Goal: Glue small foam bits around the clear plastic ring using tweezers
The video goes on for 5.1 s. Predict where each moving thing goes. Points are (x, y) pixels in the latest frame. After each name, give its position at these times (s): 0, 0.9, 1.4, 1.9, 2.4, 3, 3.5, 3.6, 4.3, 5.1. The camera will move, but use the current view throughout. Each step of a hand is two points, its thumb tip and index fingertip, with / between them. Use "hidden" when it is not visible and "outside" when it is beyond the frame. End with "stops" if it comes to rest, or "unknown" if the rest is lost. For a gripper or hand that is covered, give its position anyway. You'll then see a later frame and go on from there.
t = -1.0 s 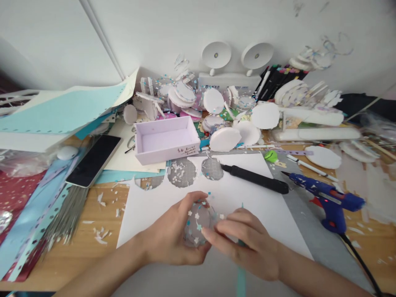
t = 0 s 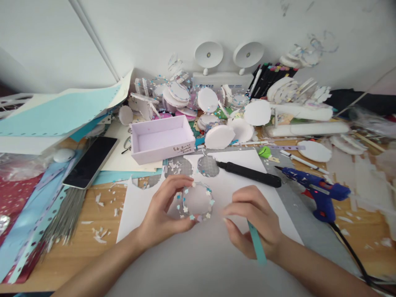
foam disc with star-decorated clear ring: (196, 203) (207, 208) (197, 214) (190, 220) (188, 215) (188, 213) (190, 216) (191, 217) (188, 208) (195, 211)
teal tweezers: (255, 238) (255, 198) (245, 203) (242, 219) (248, 214) (247, 209) (245, 210) (242, 209) (238, 215) (251, 207)
left hand: (199, 218)/(195, 189) (159, 183)/(182, 165) (193, 244)/(205, 181) (197, 261)/(206, 201) (194, 247)/(201, 197) (193, 249)/(202, 195) (192, 254)/(204, 198) (192, 256)/(204, 199) (192, 246)/(194, 186) (203, 240)/(199, 190)
right hand: (227, 217)/(222, 214) (237, 201)/(238, 217) (225, 210)/(225, 225) (212, 225)/(209, 228) (216, 221)/(217, 225) (217, 214)/(212, 211) (218, 217)/(221, 227) (217, 215)/(220, 226) (208, 219)/(213, 229) (223, 203)/(223, 220)

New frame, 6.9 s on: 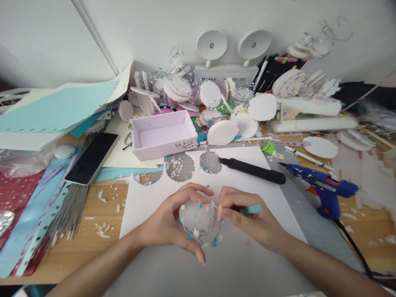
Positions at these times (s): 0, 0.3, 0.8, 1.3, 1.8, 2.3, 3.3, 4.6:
foam disc with star-decorated clear ring: (199, 220) (202, 226) (202, 226) (198, 221) (199, 218) (200, 217) (209, 219) (208, 215)
teal tweezers: (249, 210) (249, 213) (246, 213) (243, 212) (258, 203) (249, 210) (251, 189) (252, 181)
left hand: (206, 274)/(209, 207) (204, 293)/(215, 212) (213, 273)/(219, 206) (214, 259)/(209, 201) (211, 257)/(209, 195) (213, 255)/(212, 196) (187, 226)/(191, 187) (215, 234)/(214, 196)
right hand: (220, 209)/(221, 223) (221, 213)/(221, 227) (219, 211)/(220, 226) (217, 210)/(220, 225) (227, 196)/(218, 205) (217, 214)/(220, 222) (251, 160)/(246, 179) (254, 165)/(256, 174)

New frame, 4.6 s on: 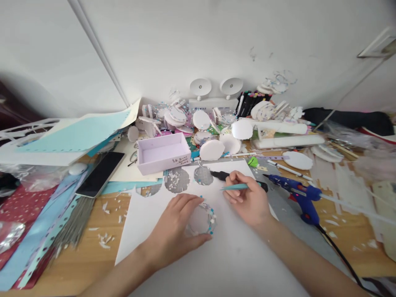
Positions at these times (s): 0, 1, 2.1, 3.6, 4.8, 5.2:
foam disc with star-decorated clear ring: (200, 219) (194, 218) (197, 230) (194, 224) (194, 211) (198, 198)
teal tweezers: (235, 187) (228, 208) (228, 211) (226, 210) (224, 200) (230, 195)
left hand: (206, 238)/(205, 202) (198, 240)/(195, 196) (204, 265)/(201, 207) (206, 243)/(200, 203) (191, 233)/(193, 194) (166, 177)/(174, 162)
right hand: (235, 175)/(236, 181) (206, 209)/(208, 220) (205, 216)/(201, 224) (202, 212)/(203, 221) (203, 198)/(200, 208) (212, 190)/(211, 196)

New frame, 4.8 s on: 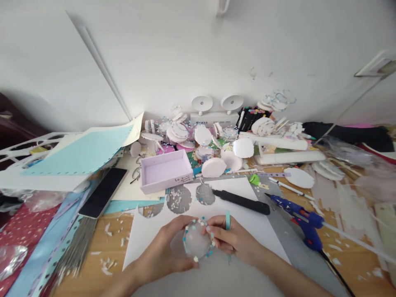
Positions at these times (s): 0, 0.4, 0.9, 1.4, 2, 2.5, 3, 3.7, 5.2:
foam disc with star-decorated clear ring: (199, 240) (202, 225) (202, 241) (205, 264) (203, 252) (204, 249) (204, 255) (204, 252) (171, 256)
teal tweezers: (228, 229) (233, 222) (233, 227) (232, 237) (231, 231) (231, 230) (231, 233) (231, 231) (221, 228)
lilac cardboard box: (166, 171) (166, 171) (166, 197) (138, 220) (163, 168) stops
thick white foam disc ornament: (214, 167) (214, 167) (214, 167) (214, 167) (214, 167) (217, 168) (215, 184) (171, 115) hidden
left hand: (195, 264)/(197, 220) (171, 203)/(179, 188) (151, 214)/(159, 210) (112, 244)/(125, 235) (160, 183)/(162, 180) (212, 167)/(215, 163) (206, 187)/(210, 187) (189, 128)/(187, 111) (160, 250)/(168, 230)
right hand: (207, 227)/(204, 235) (216, 217)/(215, 221) (216, 227)/(217, 229) (218, 242)/(219, 246) (216, 236)/(217, 237) (215, 236)/(217, 240) (214, 241)/(216, 248) (215, 237)/(215, 242) (210, 229)/(208, 225)

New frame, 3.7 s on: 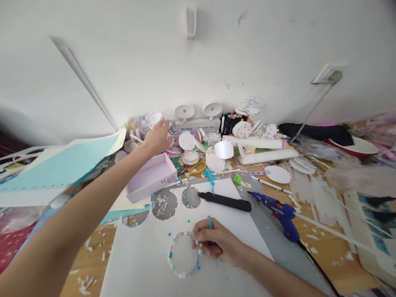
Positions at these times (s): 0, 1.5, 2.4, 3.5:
foam disc with star-decorated clear ring: (184, 254) (149, 261) hidden hidden
teal tweezers: (211, 230) (198, 230) (226, 214) (206, 169)
black pen-shaped foam cutter: (226, 201) (226, 201) (218, 207) (193, 180)
left hand: (172, 134)/(169, 119) (138, 256)/(148, 236) (185, 157)/(184, 150) outside
right hand: (195, 238)/(196, 243) (189, 230)/(190, 227) (228, 215)/(223, 207) (197, 184)/(196, 176)

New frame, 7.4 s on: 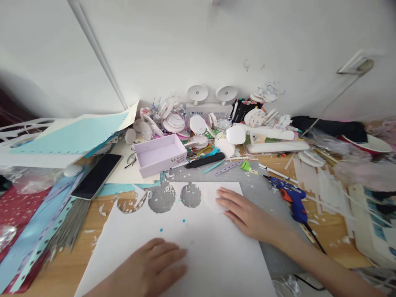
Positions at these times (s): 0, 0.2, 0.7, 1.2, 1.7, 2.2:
lilac cardboard box: (160, 154) (160, 154) (163, 183) (139, 226) (134, 214) (112, 223)
flat white foam disc: (220, 198) (220, 197) (216, 198) (212, 201) (212, 201) hidden
round blue lid: hidden hidden (145, 156) (145, 156) (145, 156) (150, 164)
left hand: (170, 293)/(192, 270) (171, 203)/(178, 188) (150, 201)/(159, 198) (111, 266)/(126, 256) (108, 252)/(122, 242) (82, 269)/(97, 252)
right hand: (228, 213)/(217, 202) (234, 209)/(217, 201) (226, 209)/(217, 204) (155, 168)/(152, 162) (157, 167)/(150, 159) (148, 167)/(151, 158)

